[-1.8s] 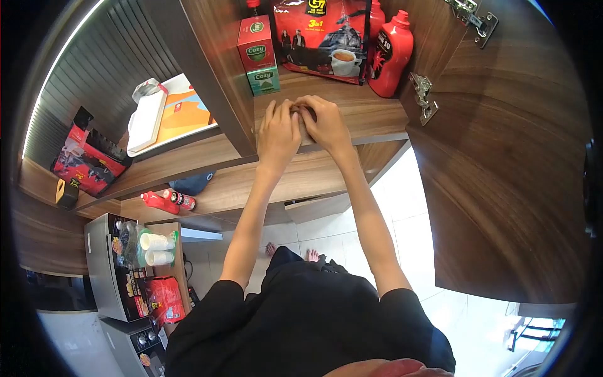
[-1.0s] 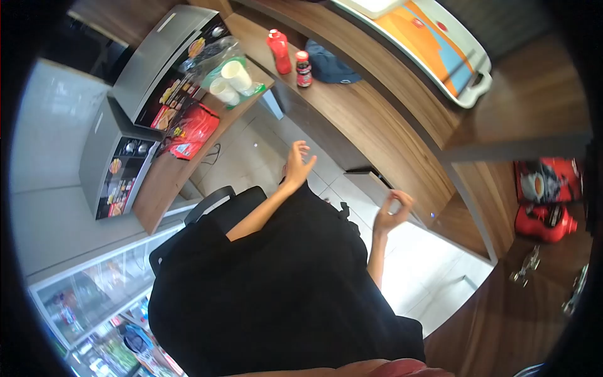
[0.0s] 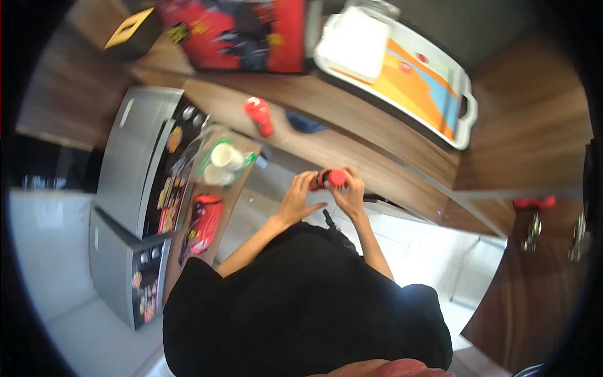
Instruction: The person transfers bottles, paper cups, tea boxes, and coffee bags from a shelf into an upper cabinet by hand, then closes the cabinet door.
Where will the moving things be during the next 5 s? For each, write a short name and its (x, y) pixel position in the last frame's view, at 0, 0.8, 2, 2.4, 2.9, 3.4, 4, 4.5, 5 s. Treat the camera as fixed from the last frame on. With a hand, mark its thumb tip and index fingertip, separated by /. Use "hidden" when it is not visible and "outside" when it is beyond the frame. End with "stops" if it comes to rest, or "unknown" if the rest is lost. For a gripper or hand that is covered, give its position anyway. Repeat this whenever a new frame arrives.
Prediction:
small dark sauce bottle with red cap: (326, 179) (541, 210) (533, 202) (534, 206) stops
left hand: (323, 201)/(315, 174) (525, 232)/(534, 212) (520, 212)/(527, 197) (520, 216)/(522, 202) (508, 213)/(507, 195) (502, 218)/(502, 195) (503, 218)/(503, 196) (503, 219)/(504, 198) (503, 206)/(501, 192)
right hand: (327, 183)/(330, 170) (510, 225)/(533, 220) (511, 208)/(527, 212) (504, 224)/(520, 227) (500, 344)/(507, 355) (485, 361)/(505, 366) (499, 329)/(499, 363) (507, 331)/(507, 348) (535, 244)/(541, 242)

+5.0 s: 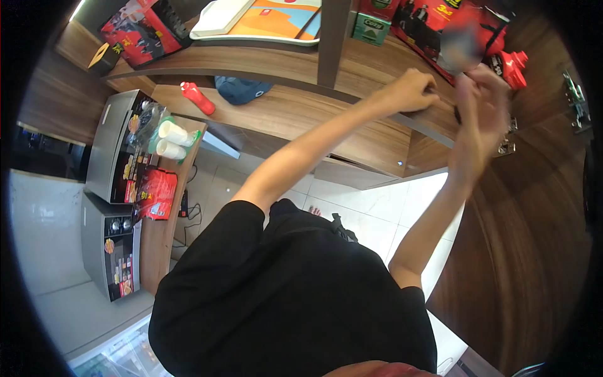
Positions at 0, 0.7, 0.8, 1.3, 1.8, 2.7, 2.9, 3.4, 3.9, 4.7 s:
left hand: (436, 103)/(431, 91) (421, 83)/(418, 63) (421, 84)/(417, 64) (420, 87)/(416, 67) (417, 84)/(412, 67) (406, 68)/(394, 51) (409, 74)/(398, 61) (402, 77)/(396, 58) stops
right hand: (455, 78)/(471, 72) (432, 77)/(435, 71) (433, 79)/(435, 75) (433, 81)/(435, 78) (430, 83)/(435, 75) (420, 81)/(426, 71) (415, 82)/(424, 72) (410, 83)/(420, 68) stops

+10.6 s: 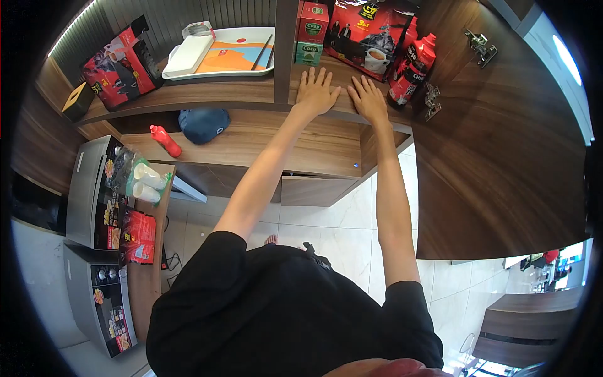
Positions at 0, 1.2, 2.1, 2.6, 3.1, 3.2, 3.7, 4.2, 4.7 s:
large red sauce bottle: (166, 141) (166, 141) (166, 141) (166, 141) (166, 141) (166, 141) (165, 139) (173, 147) (266, 192)
left hand: (339, 89)/(328, 72) (342, 87)/(334, 76) (337, 97)/(336, 83) (320, 133)/(321, 107) (236, 195)/(221, 192) (216, 184)/(202, 184) (170, 131)/(149, 133) (179, 144)/(164, 137) (272, 202)/(267, 174)

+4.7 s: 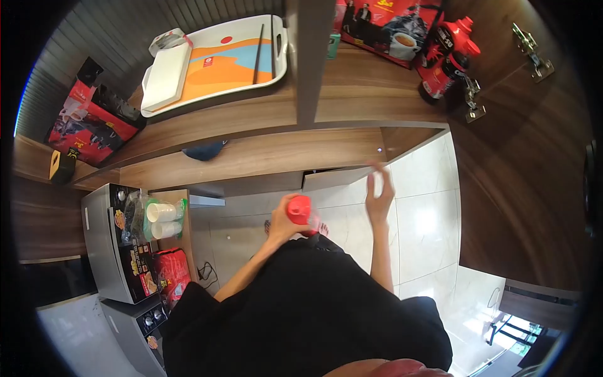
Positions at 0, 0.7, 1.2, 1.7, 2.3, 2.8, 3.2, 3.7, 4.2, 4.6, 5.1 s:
large red sauce bottle: (301, 214) (436, 124) (430, 67) stops
plastic bag of paper cups: (163, 219) (163, 219) (163, 219) (163, 219) (163, 219) (160, 220) (185, 216) (340, 192) (392, 59) (382, 37) (374, 51)
left hand: (311, 225)/(298, 195) (459, 160)/(428, 96) (433, 100)/(410, 65) (360, 182)/(358, 169) (199, 255)/(192, 257) (187, 241)/(179, 244) (192, 234)/(163, 228) (330, 240)/(308, 201) (382, 96)/(343, 55) (360, 67)/(339, 41) (262, 252)/(248, 250)
right hand: (371, 175)/(373, 164) (401, 155)/(421, 136) (426, 93)/(447, 81) (381, 142)/(389, 145) (198, 231)/(186, 212) (149, 211)/(150, 207) (168, 204)/(172, 200) (382, 165)/(382, 169) (438, 26)/(443, 18) (416, 53)/(444, 29) (280, 234)/(271, 229)

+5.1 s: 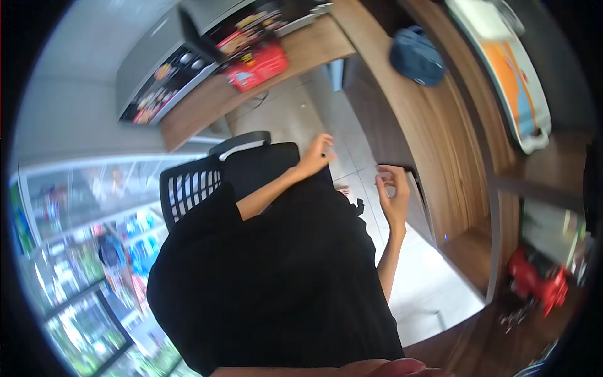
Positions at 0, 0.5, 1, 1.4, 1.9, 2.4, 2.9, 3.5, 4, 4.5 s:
red G7 coffee bag: (255, 65) (255, 65) (266, 70) (338, 123) (478, 300) (544, 276) (544, 255) stops
dark wooden cabinet door: (490, 347) (490, 347) (490, 347) (490, 347) (490, 347) (490, 347) (490, 347) (490, 347) outside (521, 346)
left hand: (335, 157)/(331, 141) (228, 76)/(208, 67) (235, 91)/(239, 78) (306, 100)/(313, 96) (503, 259)/(507, 256) (554, 266)/(572, 259) (515, 264)/(525, 253) (440, 231)/(450, 226) (311, 141)/(311, 134) (308, 118)/(308, 114)
right hand: (378, 178)/(382, 167) (282, 57)/(293, 33) (296, 69)/(294, 60) (377, 139)/(381, 134) (481, 359)/(479, 359) (552, 312)/(546, 312) (511, 279)/(514, 292) (393, 297)/(395, 295) outside (448, 286)/(450, 281)

